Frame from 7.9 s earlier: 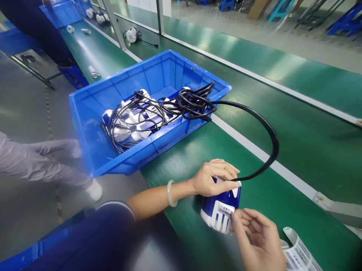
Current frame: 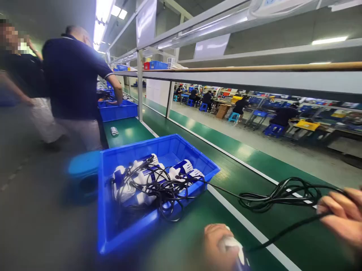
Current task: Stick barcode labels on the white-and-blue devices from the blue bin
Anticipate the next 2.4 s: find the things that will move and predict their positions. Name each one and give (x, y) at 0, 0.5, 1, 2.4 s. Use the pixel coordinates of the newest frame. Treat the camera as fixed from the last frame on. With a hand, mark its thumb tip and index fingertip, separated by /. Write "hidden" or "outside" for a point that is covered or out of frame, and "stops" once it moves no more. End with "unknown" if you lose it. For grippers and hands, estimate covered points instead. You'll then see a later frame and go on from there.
white-and-blue device with black cord: (235, 254) (287, 223) (267, 212) (239, 193)
left hand: (237, 254)/(235, 240) (227, 247)/(228, 242) (233, 244)/(232, 247) outside

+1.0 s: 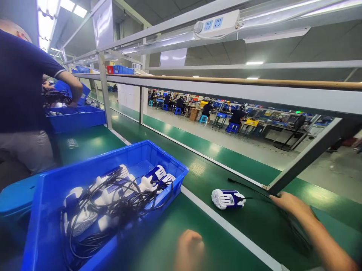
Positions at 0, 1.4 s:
white-and-blue device with black cord: (228, 199) (205, 188)
left hand: (202, 240)/(202, 244) outside
right hand: (271, 188)/(274, 193) outside

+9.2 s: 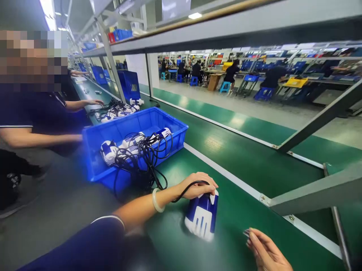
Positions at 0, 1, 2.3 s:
white-and-blue device with black cord: (202, 213) (191, 201) (190, 202)
left hand: (219, 189)/(213, 197) (202, 185)/(202, 191) (201, 186)/(202, 193)

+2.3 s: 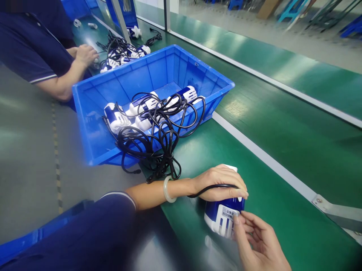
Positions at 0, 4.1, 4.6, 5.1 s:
white-and-blue device with black cord: (224, 209) (250, 114) (239, 108) (233, 97)
right hand: (236, 217)/(241, 213) outside (248, 121)/(243, 125) (322, 147)/(316, 146)

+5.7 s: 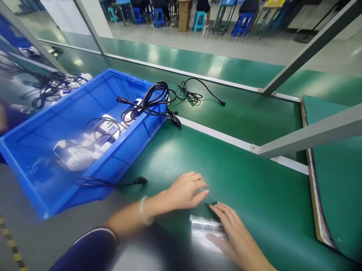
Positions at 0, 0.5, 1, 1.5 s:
sheet of barcode labels: (207, 232) (206, 226) (210, 209) (201, 201)
left hand: (207, 194)/(206, 191) (199, 214)/(201, 208) (201, 202)/(199, 188) (201, 182)/(191, 187)
right hand: (211, 231)/(210, 209) (210, 223)/(211, 204) (219, 203)/(216, 199) (207, 192)/(202, 193)

